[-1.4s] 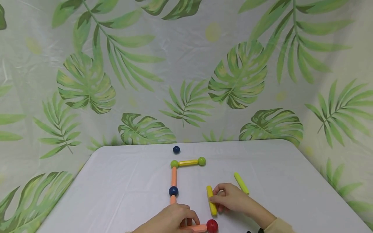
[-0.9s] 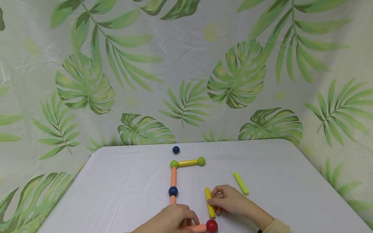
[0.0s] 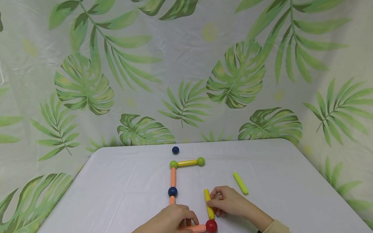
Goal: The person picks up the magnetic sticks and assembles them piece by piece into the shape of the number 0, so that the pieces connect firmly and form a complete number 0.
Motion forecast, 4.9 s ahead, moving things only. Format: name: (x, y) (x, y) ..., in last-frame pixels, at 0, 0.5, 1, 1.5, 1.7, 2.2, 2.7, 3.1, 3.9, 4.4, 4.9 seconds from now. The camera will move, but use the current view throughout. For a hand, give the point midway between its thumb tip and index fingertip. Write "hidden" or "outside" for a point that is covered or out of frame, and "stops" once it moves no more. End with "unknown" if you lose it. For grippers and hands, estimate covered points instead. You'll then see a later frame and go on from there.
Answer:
left hand: (199, 228) (199, 227) (199, 228) (199, 227) (197, 218) (182, 168) (177, 148) (177, 147) (179, 149) stops

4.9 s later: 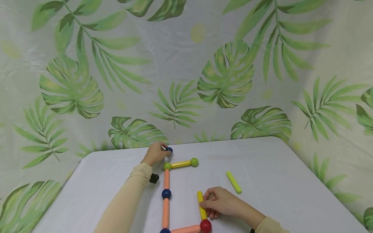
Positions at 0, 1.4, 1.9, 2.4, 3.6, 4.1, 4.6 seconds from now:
dark blue magnetic ball: (169, 151) (187, 167) (190, 176) (193, 182) (198, 186) stops
left hand: (172, 150) (190, 166) (193, 176) (196, 181) (201, 186) (201, 187) (200, 180)
right hand: (203, 203) (203, 203) (203, 203) (204, 203) (204, 202) (204, 203) (218, 187)

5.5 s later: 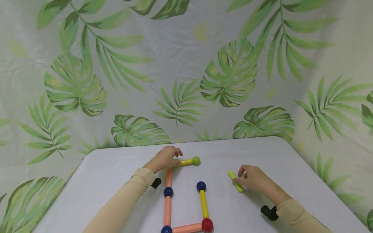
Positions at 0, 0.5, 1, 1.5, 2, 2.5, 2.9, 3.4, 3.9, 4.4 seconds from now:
lime green magnetic stick: (236, 182) (235, 181) (225, 171) (208, 166) (199, 167) (198, 169) (198, 171) stops
right hand: (238, 178) (237, 181) (228, 172) (211, 167) (202, 167) (201, 170) (201, 171) stops

